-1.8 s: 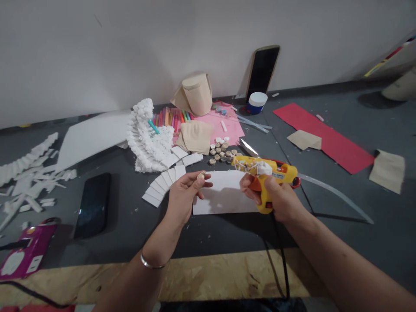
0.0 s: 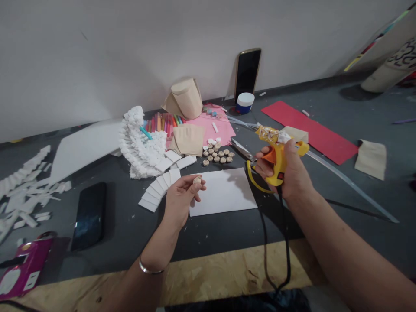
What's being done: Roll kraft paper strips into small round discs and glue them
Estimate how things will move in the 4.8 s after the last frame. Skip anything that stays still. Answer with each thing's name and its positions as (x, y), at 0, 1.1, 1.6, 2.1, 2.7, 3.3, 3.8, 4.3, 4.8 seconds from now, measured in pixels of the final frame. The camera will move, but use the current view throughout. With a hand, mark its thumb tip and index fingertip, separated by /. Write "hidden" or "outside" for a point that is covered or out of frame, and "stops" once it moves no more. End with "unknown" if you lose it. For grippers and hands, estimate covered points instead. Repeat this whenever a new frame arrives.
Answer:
yellow hot glue gun: (281, 147) (274, 147) (267, 151) (268, 153) (269, 152) stops
small rolled kraft paper disc: (197, 181) (199, 180) (194, 185) (215, 238) (210, 234) (210, 233) (212, 237) stops
left hand: (202, 181)/(200, 177) (204, 183)/(198, 176) (198, 189)/(198, 180) (216, 243)/(219, 242) (213, 235)/(213, 238) (212, 233)/(214, 237) (210, 235)/(212, 243) (210, 239)/(212, 244) (208, 242)/(212, 239)
right hand: (290, 135)/(264, 152) (271, 144)/(275, 149) (278, 151)/(275, 152) (278, 159)/(278, 157) (288, 153)/(284, 149) (290, 153)/(286, 148) stops

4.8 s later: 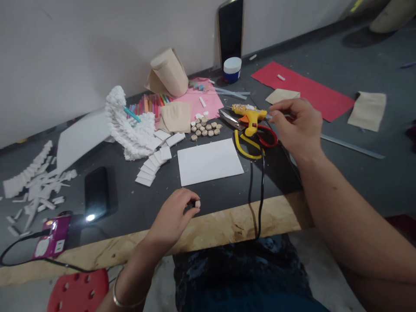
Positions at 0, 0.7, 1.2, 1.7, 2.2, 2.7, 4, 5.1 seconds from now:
small rolled kraft paper disc: (198, 204) (196, 201) (197, 181) (193, 152) (207, 145) (214, 148) hidden (195, 156)
left hand: (196, 206)/(199, 204) (194, 204)/(198, 200) (198, 184)/(192, 178) (194, 154)/(192, 146) (215, 144)/(206, 139) (222, 145)/(212, 141) (168, 148)/(170, 154) (139, 222)/(145, 222)
right hand: (273, 114)/(270, 111) (273, 114)/(271, 110) (265, 116)/(263, 111) (252, 125)/(247, 124) (236, 138)/(227, 132) (233, 149)/(218, 145) (230, 150)/(228, 155) (209, 197)/(204, 198)

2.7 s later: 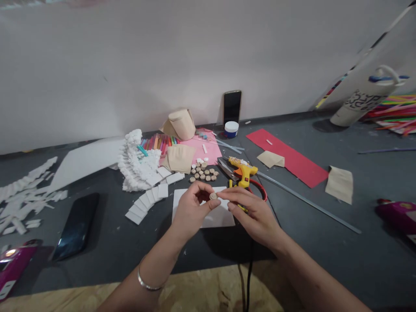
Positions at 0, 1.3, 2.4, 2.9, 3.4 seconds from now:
small rolled kraft paper disc: (213, 197) hidden (195, 200) stops
left hand: (221, 199)/(212, 192) (171, 192)/(172, 196) (124, 270)/(129, 271) (138, 270)/(141, 273) (140, 266)/(142, 271)
right hand: (230, 204)/(217, 199) (228, 204)/(225, 208) (202, 251)/(196, 250) (202, 270)/(189, 255) (193, 259)/(191, 255)

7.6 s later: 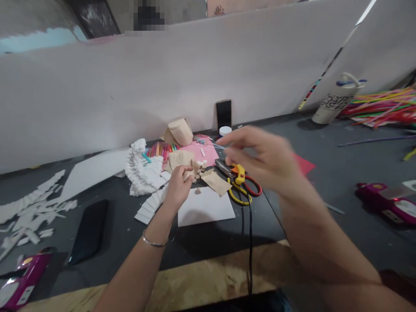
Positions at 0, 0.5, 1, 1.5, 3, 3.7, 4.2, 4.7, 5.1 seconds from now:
rectangular kraft paper piece: (192, 171) (181, 189) (194, 196) (194, 193) (204, 216) (203, 211) stops
angular kraft paper scrap: (216, 182) (208, 184) (204, 171) stops
left hand: (193, 176)/(193, 170) (182, 187)/(182, 182) (186, 195)/(189, 192) (185, 194)/(188, 193) (191, 223)/(194, 220) (189, 217)/(187, 220) (188, 215)/(185, 220) stops
right hand: (227, 153)/(217, 150) (212, 185)/(210, 182) (211, 167)/(210, 168) (199, 189)/(198, 194) (219, 214)/(216, 212) (221, 208)/(222, 211) (219, 205)/(221, 209) (220, 206)/(225, 209) (220, 207)/(226, 210)

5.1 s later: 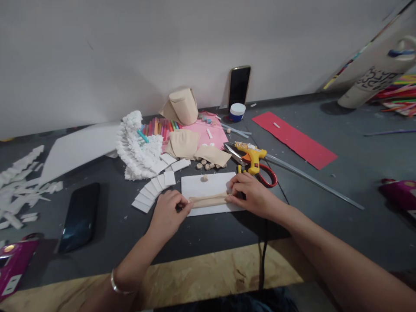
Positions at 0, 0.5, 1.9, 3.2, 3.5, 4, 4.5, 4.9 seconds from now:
left hand: (190, 202)/(185, 210) (189, 202)/(191, 194) (203, 209)/(202, 203) (200, 205)/(200, 208) (199, 205)/(200, 206) (201, 206)/(201, 208) stops
right hand: (228, 197)/(235, 200) (227, 196)/(223, 189) (228, 199)/(219, 200) (226, 194)/(224, 196) (227, 198)/(222, 195) (220, 213)/(218, 196) (222, 200)/(221, 202) (217, 205)/(218, 199)

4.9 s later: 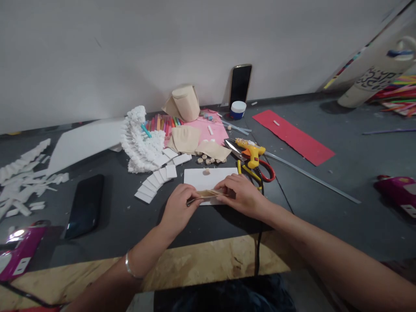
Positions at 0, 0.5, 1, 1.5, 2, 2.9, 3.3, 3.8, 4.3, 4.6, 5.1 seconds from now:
left hand: (201, 197)/(199, 202) (197, 198)/(199, 199) (197, 202)/(206, 199) (199, 202)/(201, 202) (196, 199)/(198, 203) (200, 201)/(201, 202) (196, 200)/(196, 203) (196, 200)/(194, 198) (195, 198)/(195, 201) (196, 196)/(199, 196) (192, 196)/(200, 196)
right hand: (216, 197)/(217, 191) (223, 191)/(224, 193) (223, 194)/(219, 195) (220, 197)/(219, 193) (220, 195)/(215, 189) (217, 196)/(219, 198) (220, 194)/(225, 195) (221, 195)/(223, 191) (220, 192)/(224, 195) (220, 192)/(217, 192) (222, 191)/(218, 194)

